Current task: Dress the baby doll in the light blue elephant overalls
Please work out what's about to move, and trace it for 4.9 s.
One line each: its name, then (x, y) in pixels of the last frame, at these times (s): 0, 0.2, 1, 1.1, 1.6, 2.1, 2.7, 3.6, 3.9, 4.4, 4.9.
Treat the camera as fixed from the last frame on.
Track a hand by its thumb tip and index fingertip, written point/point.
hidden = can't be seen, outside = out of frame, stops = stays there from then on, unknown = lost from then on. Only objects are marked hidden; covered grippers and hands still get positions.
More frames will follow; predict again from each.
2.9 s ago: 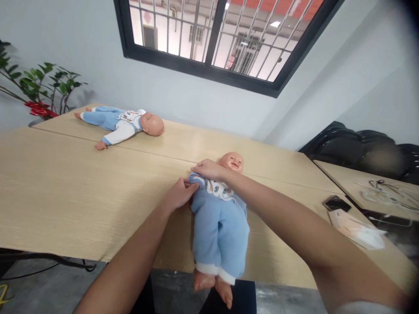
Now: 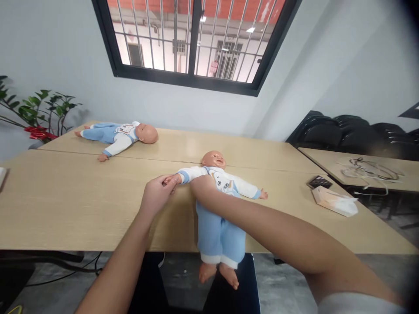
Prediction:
left hand: (177, 177)/(178, 179) (176, 181)/(177, 183) (194, 205)/(183, 192) (214, 221)/(197, 200) (206, 193)/(206, 190) (202, 193)/(195, 183) (235, 191)/(238, 192) (227, 185)/(229, 186) (232, 184)/(236, 183) (233, 176)/(235, 176) (232, 176)/(232, 176)

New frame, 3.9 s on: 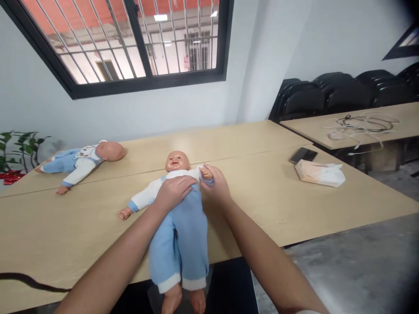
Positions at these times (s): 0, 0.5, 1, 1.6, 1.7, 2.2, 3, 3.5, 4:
baby doll in light blue elephant overalls: (181, 215) (181, 216) (182, 217) (183, 217) (182, 217) (180, 220) (175, 227) (168, 227) (158, 231)
left hand: (190, 185)/(196, 183) (190, 175)/(192, 176) (192, 176)/(189, 176) (200, 193)/(192, 187) (198, 191)/(190, 188) (192, 201)/(187, 194) (192, 215)/(193, 210) (183, 231)/(185, 229) (158, 198)/(159, 190)
right hand: (200, 178)/(202, 165) (198, 189)/(189, 179) (200, 180)/(200, 187) (202, 178)/(198, 180) (201, 179)/(200, 185) (204, 174)/(205, 183) (195, 178)/(198, 184) (187, 176)/(189, 181) (191, 192)/(189, 203)

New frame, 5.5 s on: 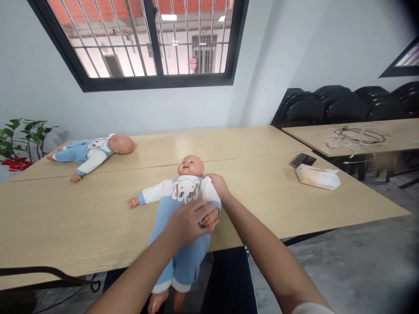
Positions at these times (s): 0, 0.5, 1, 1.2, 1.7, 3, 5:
baby doll in light blue elephant overalls: (181, 216) (185, 214) (186, 214) (188, 214) (187, 212) (186, 197) (186, 196)
left hand: (213, 218)/(215, 210) (215, 194)/(216, 189) (215, 196)/(215, 190) (216, 198)/(215, 196) (165, 182)/(171, 174) (186, 178)/(187, 167) (177, 188)/(174, 182)
right hand: (202, 182)/(201, 183) (208, 203)/(204, 202) unknown

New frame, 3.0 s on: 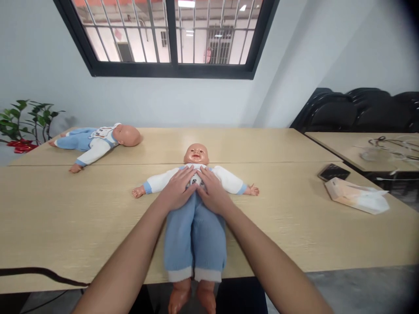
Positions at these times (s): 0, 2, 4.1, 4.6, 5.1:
baby doll in light blue elephant overalls: (196, 206) (196, 205) hidden (276, 140) (276, 140)
left hand: (197, 184)/(198, 169) (187, 196)/(183, 186) unknown
right hand: (196, 185)/(196, 170) (208, 182)/(194, 187) unknown

